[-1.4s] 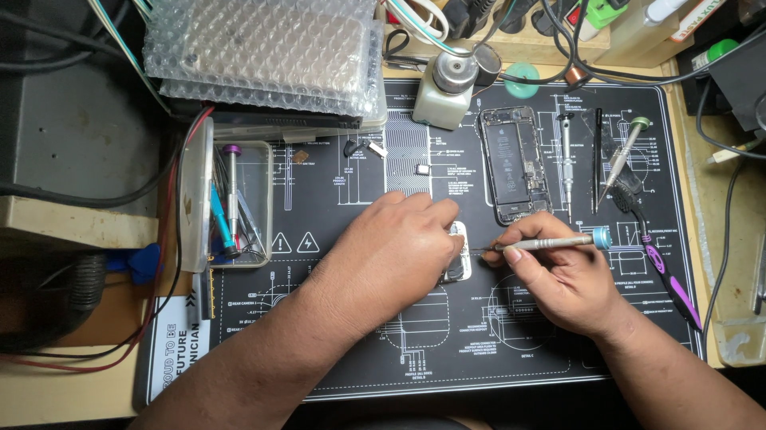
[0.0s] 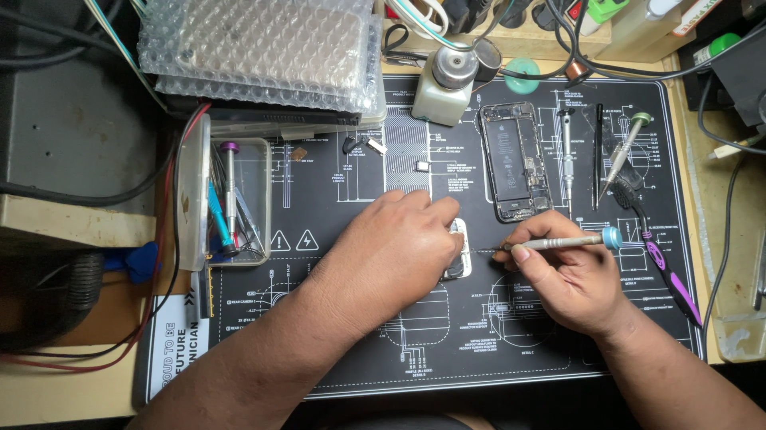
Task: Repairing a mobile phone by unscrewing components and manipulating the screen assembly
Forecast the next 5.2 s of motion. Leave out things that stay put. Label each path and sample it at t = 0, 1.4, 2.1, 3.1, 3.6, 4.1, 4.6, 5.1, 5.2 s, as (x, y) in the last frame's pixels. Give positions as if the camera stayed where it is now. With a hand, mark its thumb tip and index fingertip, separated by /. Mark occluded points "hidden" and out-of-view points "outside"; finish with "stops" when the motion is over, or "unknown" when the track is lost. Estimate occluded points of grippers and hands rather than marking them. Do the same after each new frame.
silver screwdriver with light blue cap: (560, 242) (615, 227) (550, 241) (553, 255) (547, 254) (545, 254) (544, 255) (495, 254) (500, 253)
right hand: (518, 248)/(511, 246) (563, 227)/(564, 223) (513, 243)/(508, 244) (508, 259)/(504, 253) (505, 259)/(499, 253) (504, 259)/(497, 252) (504, 259)/(495, 255) (471, 270)/(467, 251) (477, 269)/(465, 248)

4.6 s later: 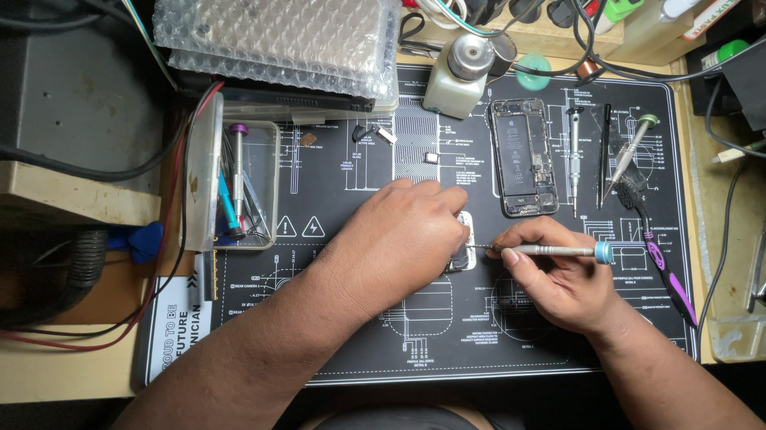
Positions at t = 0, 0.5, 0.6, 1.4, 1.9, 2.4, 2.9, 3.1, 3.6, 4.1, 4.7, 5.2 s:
silver screwdriver with light blue cap: (551, 251) (504, 247) (510, 245) (503, 254) (507, 252) (510, 251) (510, 251) (511, 249) (513, 249) (513, 247) (508, 243) (512, 261)
white phone screen assembly: (462, 250) (460, 254) (462, 253) (461, 252) (463, 251) (460, 251) (461, 253) (464, 255) (462, 254) (462, 255) (462, 256) (439, 244)
left hand: (445, 234)/(433, 245) (451, 234)/(440, 245) (448, 231)/(440, 241) (454, 227)/(438, 238) (445, 233)/(437, 242) (437, 236)/(431, 242) (443, 232)/(441, 243) (458, 239)/(458, 242) (470, 242)/(457, 238) (450, 243)/(445, 249) (449, 246)/(444, 249) (431, 278)/(425, 217)
right hand: (510, 254)/(501, 249) (479, 262)/(476, 243) (485, 261)/(474, 240) (492, 258)/(519, 242) (504, 256)/(535, 242) (523, 256)/(536, 237) (516, 257)/(532, 240) (516, 255)/(538, 238) (517, 255)/(536, 237) (506, 256)/(538, 237) (506, 257)/(552, 224) (489, 235)/(475, 223)

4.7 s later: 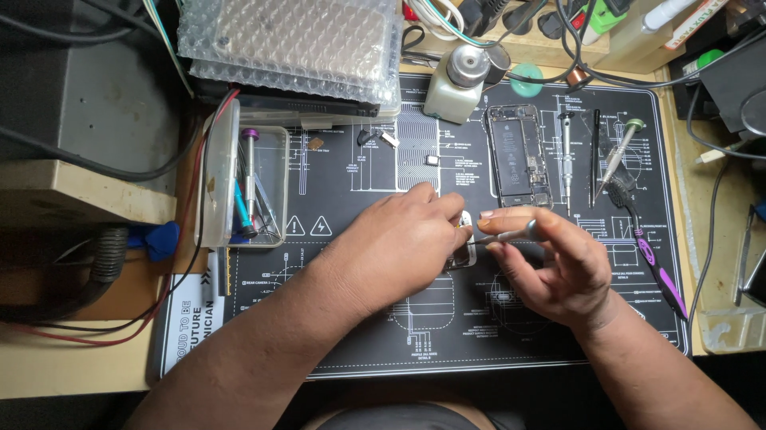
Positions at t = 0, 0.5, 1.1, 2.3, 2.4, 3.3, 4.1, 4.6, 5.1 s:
silver screwdriver with light blue cap: (505, 235) (509, 255) (502, 255) (496, 252) (495, 251) (568, 197) (562, 203) (588, 175) (546, 188)
white phone screen assembly: (462, 251) (440, 239) (438, 242) (441, 240) (441, 240) (441, 225) (447, 224) (439, 225) (437, 227)
left hand: (450, 241)/(445, 245) (433, 272)/(426, 215) (415, 284)/(428, 219) (416, 278)/(428, 220) (416, 278)/(428, 220) (419, 259)/(433, 202) (420, 256)/(441, 205) (418, 260)/(432, 203) (418, 264)/(432, 200)
right hand: (503, 250)/(544, 215) (487, 231)/(474, 220) (481, 235)/(461, 224) (484, 232)/(470, 223) (485, 232)/(471, 223) (562, 199)/(551, 194) (555, 207)/(541, 191) (561, 176)/(568, 168) (509, 183)/(511, 179)

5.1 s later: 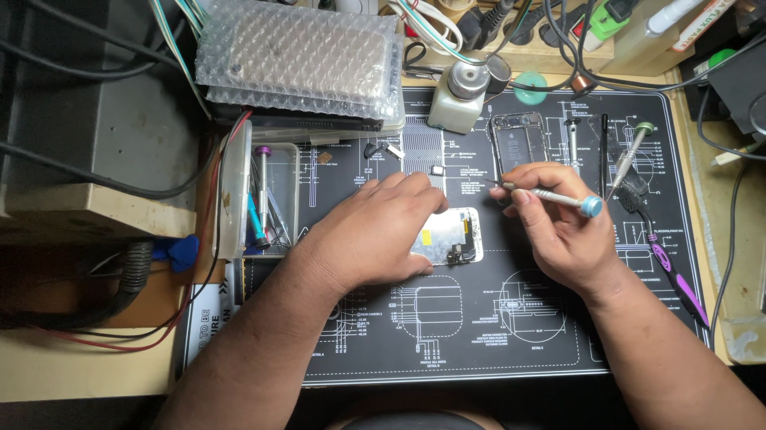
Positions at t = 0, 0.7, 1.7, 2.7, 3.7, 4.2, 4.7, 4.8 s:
silver screwdriver with light blue cap: (551, 196) (622, 160) hidden (595, 177) stops
silver screwdriver with black cap: (573, 146) (573, 146) (625, 154) (552, 185) (556, 198) (553, 200) stops
white phone screen assembly: (443, 236) (443, 236) (443, 239) (442, 239) (450, 252) stops
left hand: (426, 273)/(438, 210) (426, 271)/(440, 215) (429, 272)/(435, 218) (436, 254)/(435, 211) (467, 213)/(469, 218) stops
right hand: (513, 192)/(515, 188) (602, 183)/(627, 154) (607, 151)/(632, 146) (522, 190)/(530, 173) (536, 206)/(538, 192) (532, 209)/(536, 195) stops

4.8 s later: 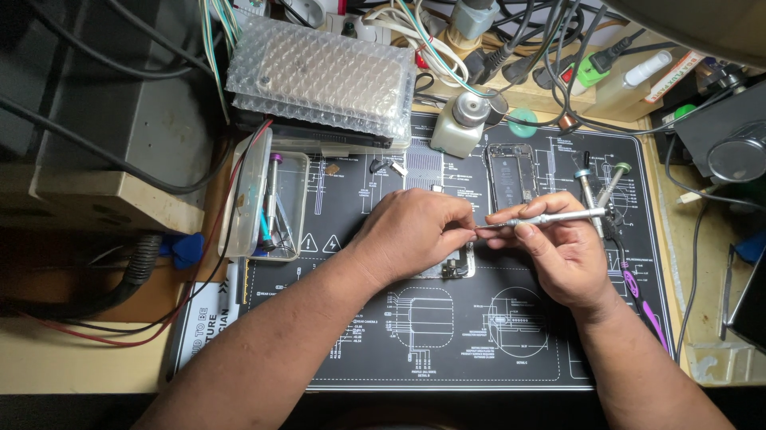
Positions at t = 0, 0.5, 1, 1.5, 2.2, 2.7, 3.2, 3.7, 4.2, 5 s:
silver screwdriver with black cap: (545, 220) (544, 222) (544, 222) (534, 230) (526, 235) (516, 250) (502, 242) (500, 242) (505, 238) (505, 235)
white phone screen assembly: (450, 263) (450, 263) (450, 263) (434, 255) stops
left hand: (466, 229)/(466, 233) (465, 229)/(465, 236) (459, 234)/(463, 231) (444, 240)/(453, 217) (446, 240)/(448, 225) stops
right hand: (524, 228)/(527, 215) (522, 230)/(526, 219) (521, 231)/(524, 220) (506, 243)/(510, 232) (499, 244)/(504, 239) (476, 254)/(485, 247) (478, 251)/(521, 214) (512, 245)/(523, 225) (501, 244)/(531, 222) (503, 248)/(532, 213)

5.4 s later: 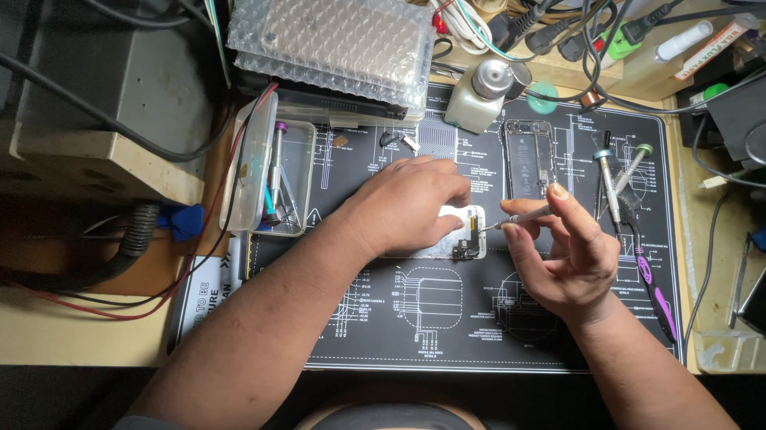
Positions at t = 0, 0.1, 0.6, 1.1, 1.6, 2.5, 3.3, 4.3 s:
silver screwdriver with black cap: (524, 216) (525, 218) (524, 216) (544, 210) (533, 211) (525, 221) (527, 218) (559, 192)
right hand: (516, 228)/(555, 194) (508, 226)/(553, 196) (502, 229)/(557, 184) (515, 223)/(589, 187) (507, 226)/(571, 186) (512, 238)/(563, 205) (519, 222)/(560, 198) (523, 189)/(531, 179)

